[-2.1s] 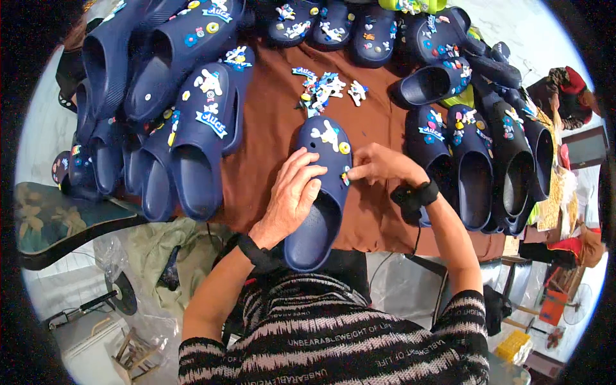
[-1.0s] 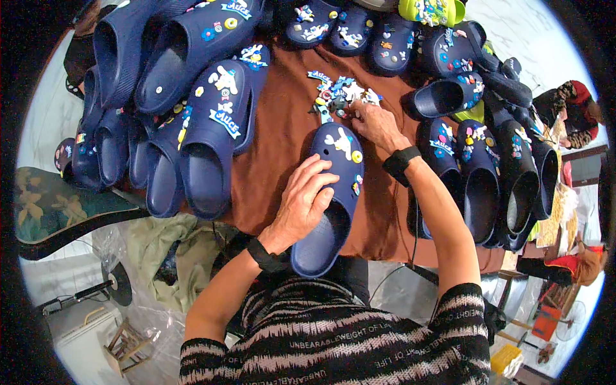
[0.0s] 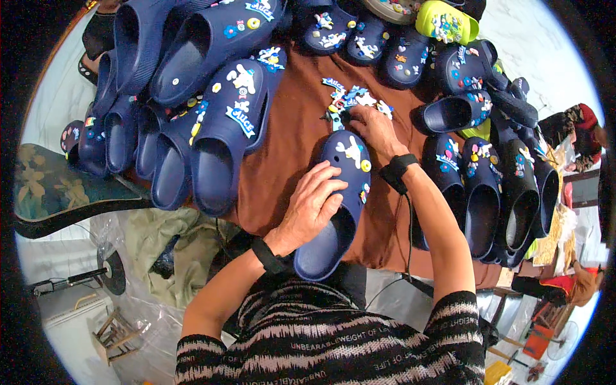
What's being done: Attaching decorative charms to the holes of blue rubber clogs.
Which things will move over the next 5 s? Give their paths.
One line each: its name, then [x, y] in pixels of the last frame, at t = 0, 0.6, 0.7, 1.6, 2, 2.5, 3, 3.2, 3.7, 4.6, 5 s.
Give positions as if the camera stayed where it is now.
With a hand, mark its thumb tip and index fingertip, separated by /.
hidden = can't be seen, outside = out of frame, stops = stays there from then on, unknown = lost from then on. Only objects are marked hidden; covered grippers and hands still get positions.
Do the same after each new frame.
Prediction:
multicolored cartoon charm: hidden hidden [357, 116] [366, 196] [359, 200] [352, 200] [359, 201] [356, 202] stops
right hand: [354, 124]/[354, 113] [354, 120]/[355, 112] [358, 122]/[361, 114] [368, 207]/[371, 199] [361, 215]/[363, 206] [357, 213]/[356, 204] [369, 210]/[366, 199] [364, 207]/[360, 192] [365, 202]/[361, 189] [360, 201]/[361, 193] [361, 199]/[363, 192]

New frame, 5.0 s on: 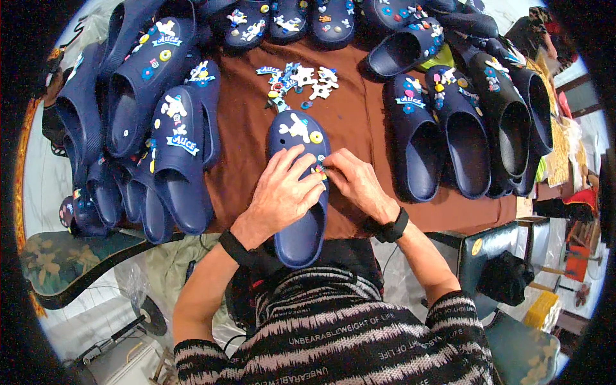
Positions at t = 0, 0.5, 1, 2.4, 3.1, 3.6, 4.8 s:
multicolored cartoon charm: [320, 172] [315, 175] [317, 182] [322, 189] [317, 184] [316, 189] [318, 184]
left hand: [319, 188]/[318, 177] [315, 191]/[314, 179] [300, 189]/[318, 178] [300, 184]/[321, 172] [302, 185]/[315, 179] [302, 184]/[316, 179] [282, 187]/[291, 158]
right hand: [328, 172]/[328, 165] [327, 179]/[326, 167] [325, 173]/[329, 176] [326, 178]/[334, 185] [323, 176]/[326, 171] [325, 176]/[319, 166] [326, 177]/[326, 161]

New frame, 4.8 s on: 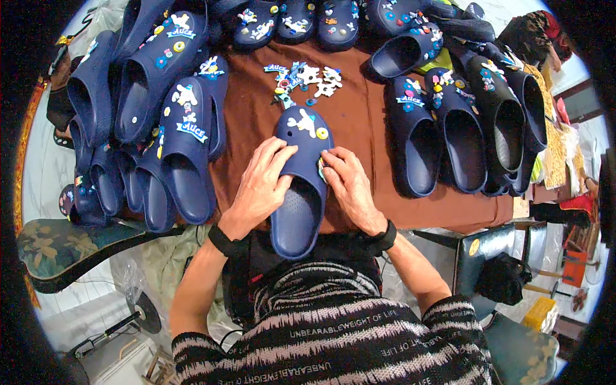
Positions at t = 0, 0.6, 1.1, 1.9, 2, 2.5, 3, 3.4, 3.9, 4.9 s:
small gray charm: hidden hidden hidden [294, 100] [287, 100] [273, 131] [268, 142] [266, 139] stops
left hand: [285, 178]/[295, 151] [286, 181]/[280, 150] [297, 184]/[282, 154] [301, 183]/[289, 158] [301, 183]/[286, 158] [301, 180]/[285, 157] [302, 180]/[287, 157] [301, 180]/[290, 157] [302, 182]/[295, 159] [303, 181]/[289, 157]
right hand: [328, 170]/[328, 155] [319, 157]/[329, 131] [316, 103]/[310, 97] [323, 92]/[320, 97] [320, 96]/[318, 97] [309, 123]/[309, 121] [304, 132]/[306, 128] [306, 135]/[312, 125] [295, 83]/[292, 76] [296, 140]/[304, 142]

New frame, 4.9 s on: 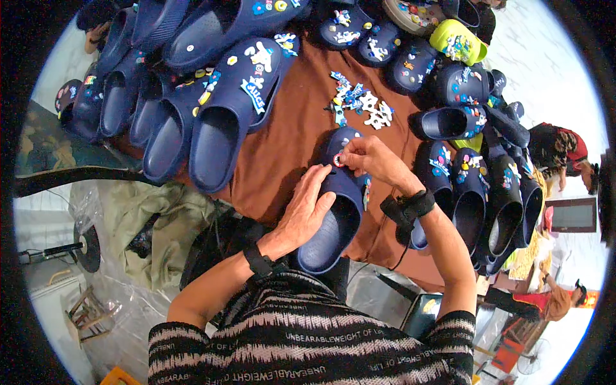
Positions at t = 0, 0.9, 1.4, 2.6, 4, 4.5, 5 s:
blue flower charm: hidden hidden hidden [359, 90] [346, 154] [333, 170] [332, 176]
left hand: [332, 196]/[325, 168] [341, 196]/[338, 161] [341, 204]/[341, 169] [342, 203]/[342, 169] [331, 203]/[320, 165] stops
right hand: [340, 156]/[343, 160] [359, 139]/[359, 134] [367, 111]/[357, 95] [362, 92]/[363, 86] [350, 149]/[351, 151] [334, 165]/[341, 166] [334, 175]/[353, 170]

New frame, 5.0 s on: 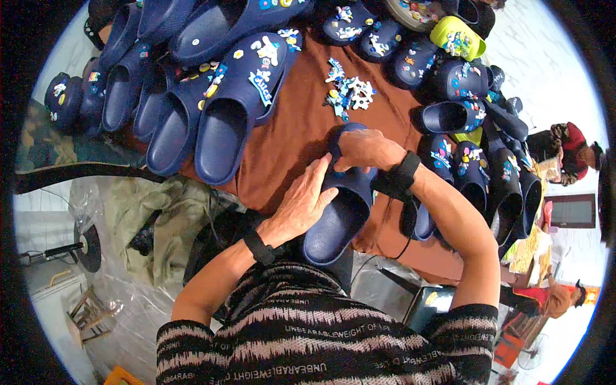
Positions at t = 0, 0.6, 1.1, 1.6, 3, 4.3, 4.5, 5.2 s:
navy clog with white rabbit charm: [340, 194] [339, 193] [342, 193] [345, 193] [353, 193] [403, 187] [400, 190] [401, 185]
blue flower charm: [336, 167] [337, 166] [419, 160] stops
left hand: [334, 192]/[325, 155] [335, 191]/[327, 157] [333, 190]/[331, 157] [337, 181]/[336, 162] [335, 188]/[342, 156] [340, 198]/[340, 166] [323, 202]/[322, 179] [383, 194]/[376, 159]
right hand: [338, 167]/[356, 162] [348, 168]/[341, 161] [357, 168]/[346, 161] [375, 195]/[370, 187] [359, 203]/[367, 177] [419, 193]/[427, 168] [416, 197]/[425, 174] [410, 192]/[420, 173]

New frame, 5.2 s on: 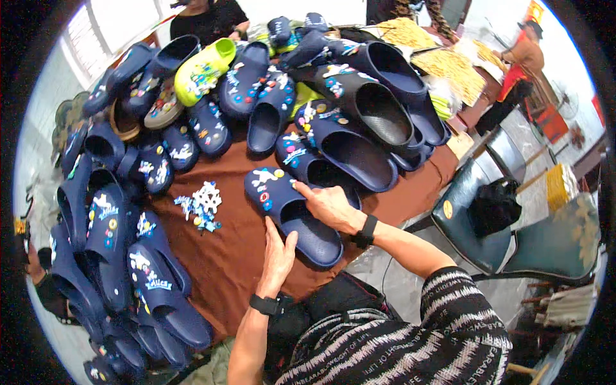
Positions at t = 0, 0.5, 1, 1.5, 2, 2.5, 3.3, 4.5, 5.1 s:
navy clog with white rabbit charm: [292, 214] [292, 208] [296, 201] [300, 190] [291, 200] stops
navy clog with Alice and green charms: [75, 146] [75, 146] [75, 146] [75, 146] [75, 146] [89, 178] [100, 131] [275, 263] [273, 271]
navy clog with flower and Alice charms: [73, 274] [73, 274] [73, 274] [73, 274] [73, 274] [73, 274] [73, 274] [74, 267] [78, 262]
left hand: [294, 231]/[266, 215] [294, 221]/[266, 209] [300, 212]/[270, 201] [306, 206]/[275, 194] [264, 279]/[258, 266] [229, 293]/[227, 284] [233, 288]/[230, 279] [75, 292]/[66, 286] [78, 288]/[71, 287]
right hand: [312, 201]/[299, 183] [315, 195]/[303, 180] [317, 185]/[307, 173] [323, 175]/[314, 161] [234, 255]/[227, 245] [92, 215]/[81, 209] [87, 166]/[83, 162] [308, 262]/[294, 263] [313, 269]/[291, 269]

